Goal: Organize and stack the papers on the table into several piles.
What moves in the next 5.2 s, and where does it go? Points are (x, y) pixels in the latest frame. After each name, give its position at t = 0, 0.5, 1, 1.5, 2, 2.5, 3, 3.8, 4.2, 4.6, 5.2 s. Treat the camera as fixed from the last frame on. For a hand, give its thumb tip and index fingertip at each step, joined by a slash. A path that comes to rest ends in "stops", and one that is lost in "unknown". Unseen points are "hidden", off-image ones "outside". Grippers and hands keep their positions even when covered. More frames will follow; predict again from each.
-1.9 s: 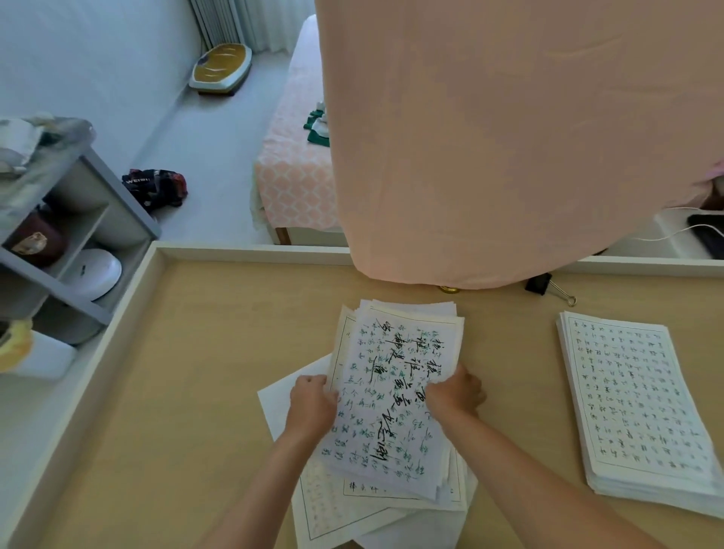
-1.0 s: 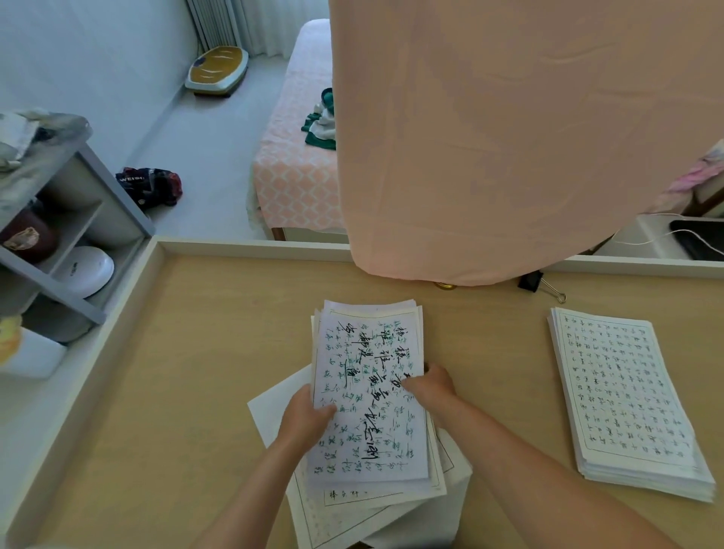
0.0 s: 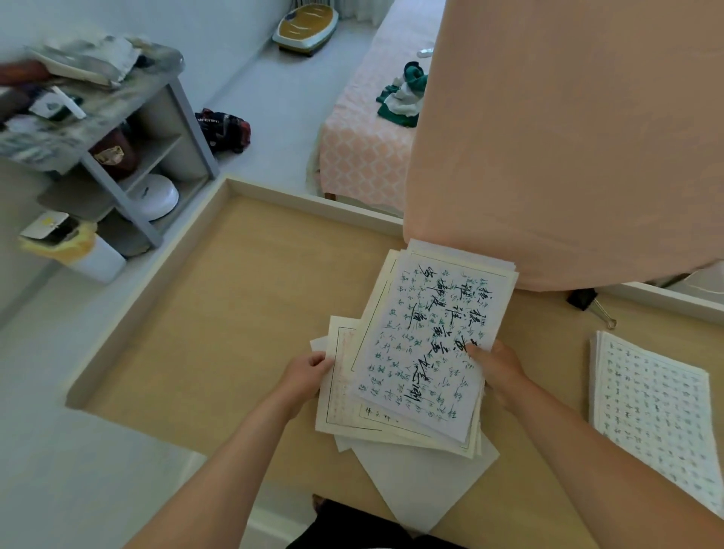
loose pile of calligraphy sheets: (432, 345) (445, 377) (542, 418) (542, 418) (542, 418) (542, 418) (542, 418) (542, 418) (542, 418) (542, 418) (437, 360)
cream sheet with red writing: (348, 385) (353, 372) (451, 358) (533, 395) (499, 380) (486, 370) (467, 428) (467, 428) (467, 428) (467, 428) hidden
blank white sheets: (413, 475) (413, 475) (413, 475) (413, 475) (413, 475) (413, 475) (390, 431) (398, 355) (411, 350) (432, 378) (438, 361)
left hand: (332, 358)/(341, 363) (311, 338)/(317, 349) (400, 294)/(412, 314) (496, 335)/(482, 323) (407, 356)/(394, 338) (357, 382)/(334, 333) (360, 375)/(341, 369) (301, 326)/(296, 272) (297, 305)/(301, 312) (353, 356)/(354, 350) (358, 342)/(325, 312)
right hand: (467, 345)/(467, 340) (493, 377)/(484, 357) (429, 343)/(418, 328) (491, 312)/(457, 308) (495, 368)/(502, 362) (421, 411)/(415, 365) (411, 414)/(396, 376) (379, 297)/(402, 305) (462, 282)/(452, 285) (486, 336)/(474, 351) (463, 377)/(480, 367)

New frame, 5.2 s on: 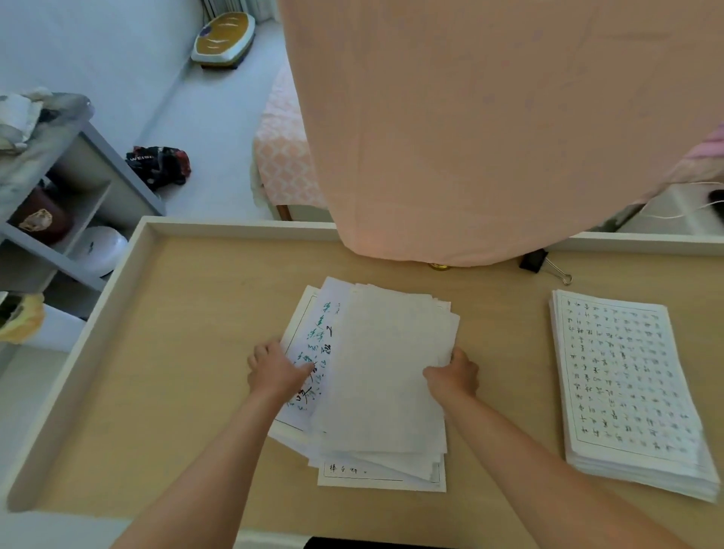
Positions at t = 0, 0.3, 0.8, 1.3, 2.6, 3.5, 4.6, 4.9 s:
loose pile of calligraphy sheets: (356, 385) (349, 379) (340, 400) (333, 414) (570, 371) (544, 365) (540, 379) (501, 374)
blank white sheets: (382, 371) (355, 361) (351, 379) (351, 392) (491, 338) (480, 342) (481, 350) (459, 348)
left hand: (313, 363)/(274, 340) (319, 370)/(299, 360) (314, 390)/(300, 382) (303, 402)/(299, 393) (473, 308)/(434, 280) (444, 269)/(438, 269) (383, 338)/(386, 332) (403, 346)/(395, 334)
right hand: (426, 373)/(444, 356) (397, 370)/(398, 355) (387, 374)/(392, 368) (384, 398)/(389, 380) (541, 340)/(550, 297) (528, 345)/(537, 309) (563, 330)/(565, 314) (529, 369)/(538, 333)

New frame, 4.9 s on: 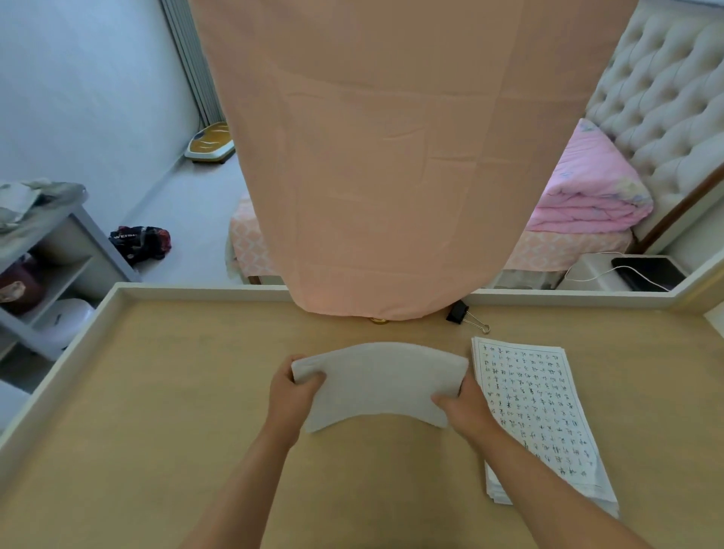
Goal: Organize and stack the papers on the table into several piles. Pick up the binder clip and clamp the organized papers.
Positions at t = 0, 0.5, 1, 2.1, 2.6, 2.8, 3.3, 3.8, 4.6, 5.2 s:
blank white sheets: (379, 383) (372, 389) (380, 379) (521, 422) (516, 428) (521, 432) stops
black binder clip: (458, 312) (458, 312) (458, 312) (458, 312) (458, 312) (458, 312) (459, 312) (464, 321) (477, 385) (436, 359)
left hand: (324, 377)/(318, 367) (306, 372)/(306, 364) (358, 344)/(366, 340) (496, 406)/(483, 395) (501, 407)/(478, 383) (480, 366)/(451, 343) (472, 324)/(459, 296) (482, 315)/(475, 312) (484, 359)/(490, 363) (435, 350)/(452, 355)
right hand: (434, 396)/(439, 365) (433, 385)/(436, 364) (429, 340)/(434, 320) (586, 414)/(589, 402) (578, 416)/(576, 412) (563, 365)/(562, 351) (483, 329)/(489, 324) (494, 318)/(496, 319) (508, 344)/(496, 355) (467, 346)/(457, 357)

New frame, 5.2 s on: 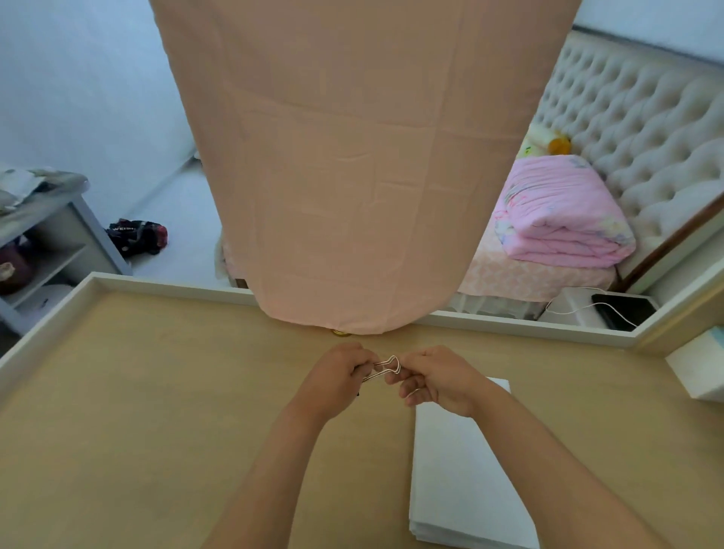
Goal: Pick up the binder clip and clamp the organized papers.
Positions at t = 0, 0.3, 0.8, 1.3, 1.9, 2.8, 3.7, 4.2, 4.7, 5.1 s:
blank white sheets: (464, 464) (464, 464) (464, 464) (464, 464) (464, 464) (464, 464) (440, 456) (440, 455) (470, 425) (493, 412)
thick stack of practice papers: (464, 464) (464, 464) (464, 464) (464, 464) (464, 464) (464, 464) (440, 461) (440, 460) (469, 423) (491, 403)
black binder clip: (369, 374) (366, 363) (369, 338) (393, 351) (395, 384) (352, 421) stops
left hand: (366, 364)/(381, 370) (365, 350)/(376, 358) (344, 320)/(354, 314) (395, 327)/(403, 330) (410, 401)/(408, 360) (351, 392)/(353, 381) (426, 455)/(394, 428) (427, 459)/(393, 431) (455, 394)/(443, 376) (478, 408)/(466, 379)
right hand: (393, 362)/(384, 373) (390, 358)/(379, 367) (416, 346)/(405, 352) (410, 349)/(404, 352) (404, 379)/(399, 379) (397, 411)/(390, 401) (499, 456)/(496, 450) (488, 454)/(481, 435) (525, 432)/(517, 403) (546, 432)/(557, 393)

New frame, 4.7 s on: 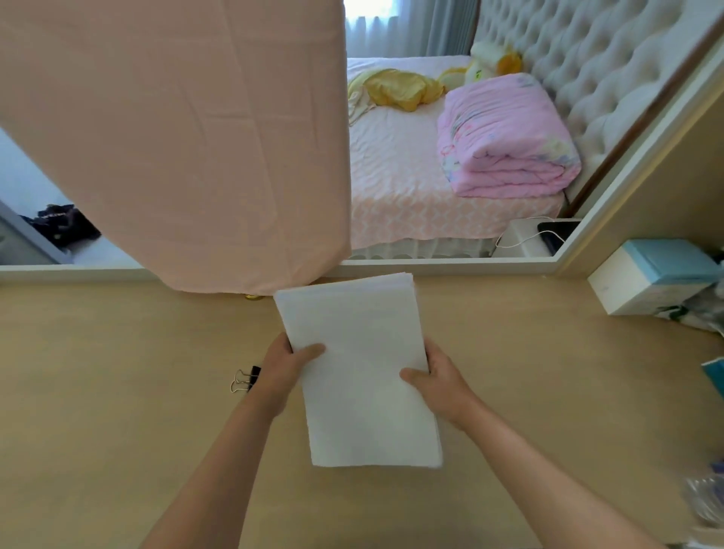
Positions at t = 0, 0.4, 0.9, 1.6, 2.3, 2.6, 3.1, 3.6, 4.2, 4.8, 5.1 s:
blank white sheets: (362, 374) (379, 361) (374, 365) (381, 368) (381, 368) (372, 369) (375, 364) (392, 373) (383, 407) (382, 365) (391, 352)
thick stack of practice papers: (362, 371) (378, 353) (373, 357) (380, 357) (380, 360) (371, 359) (377, 356) (392, 373) (383, 411) (382, 365) (391, 345)
left hand: (326, 346)/(320, 329) (344, 358)/(327, 330) (329, 325)/(313, 300) (315, 302)/(316, 290) (354, 353)/(328, 316) (345, 341)/(337, 329) (348, 347)/(336, 324) (300, 354)/(316, 364) (326, 426)/(328, 410) (319, 373)/(313, 351) (338, 364)/(314, 332)
right hand: (406, 374)/(399, 346) (423, 371)/(430, 331) (425, 360)/(431, 332) (430, 357)/(427, 313) (425, 338)/(425, 318) (418, 317)/(419, 263) (372, 310)/(372, 308) (445, 344)/(440, 335) (427, 393)/(433, 389) (441, 361)/(442, 344) (452, 359)/(452, 337)

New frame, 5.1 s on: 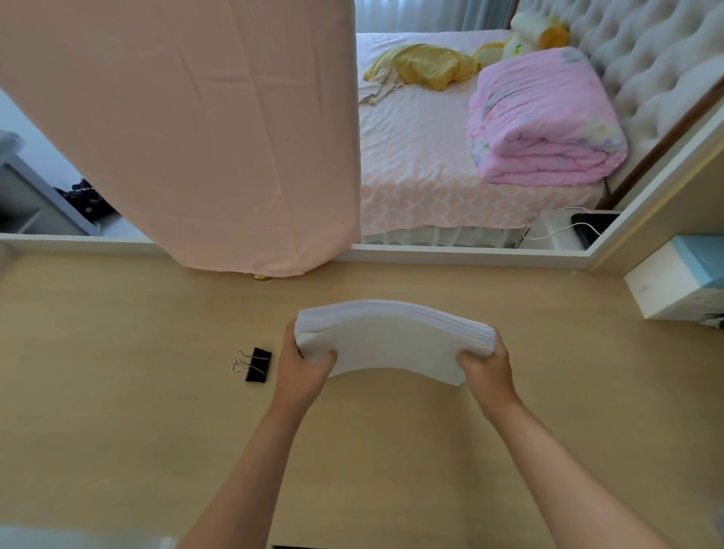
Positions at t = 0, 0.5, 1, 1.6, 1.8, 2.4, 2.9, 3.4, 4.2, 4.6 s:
blank white sheets: (394, 343) (395, 355) (395, 365) (408, 360) (387, 355) (402, 353) (397, 332) (356, 399) (326, 424) (318, 356)
thick stack of practice papers: (394, 336) (395, 343) (395, 346) (403, 341) (388, 340) (403, 345) (397, 332) (356, 401) (326, 424) (318, 353)
left hand: (335, 353)/(313, 317) (315, 312)/(317, 306) (313, 309)/(312, 297) (402, 308)/(395, 290) (450, 346)/(443, 299) (339, 332)/(343, 320) (386, 310)/(396, 291) (325, 369)/(324, 360) (291, 426)/(289, 398) (277, 363)/(265, 335)
right hand: (459, 356)/(462, 332) (465, 359)/(465, 330) (462, 353)/(467, 323) (460, 344)/(463, 328) (460, 348)/(467, 319) (464, 341)/(467, 335) (456, 304)/(482, 269) (393, 385)/(388, 369) (364, 420)/(362, 391) (367, 389)/(365, 356)

